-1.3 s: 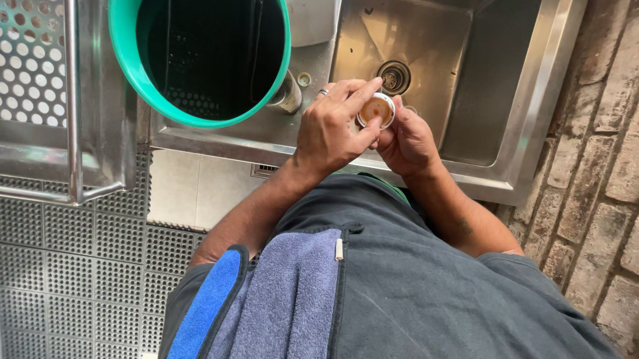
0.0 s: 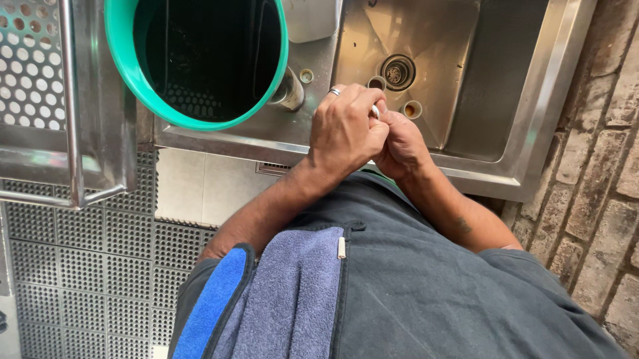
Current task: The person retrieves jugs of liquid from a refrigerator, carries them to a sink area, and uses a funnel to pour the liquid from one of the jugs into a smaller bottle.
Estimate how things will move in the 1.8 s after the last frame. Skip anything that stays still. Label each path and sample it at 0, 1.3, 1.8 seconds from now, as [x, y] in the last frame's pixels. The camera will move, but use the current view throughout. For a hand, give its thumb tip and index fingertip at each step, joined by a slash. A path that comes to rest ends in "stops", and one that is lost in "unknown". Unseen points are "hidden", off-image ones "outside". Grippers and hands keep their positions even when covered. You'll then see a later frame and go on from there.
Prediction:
small white cup with brown residue: [375, 111] [386, 140] [379, 139]
left hand: [376, 119]/[379, 104] [367, 157]/[397, 116] [360, 149]/[388, 115]
right hand: [384, 110]/[371, 107] [363, 169]/[381, 145] [362, 165]/[383, 146]

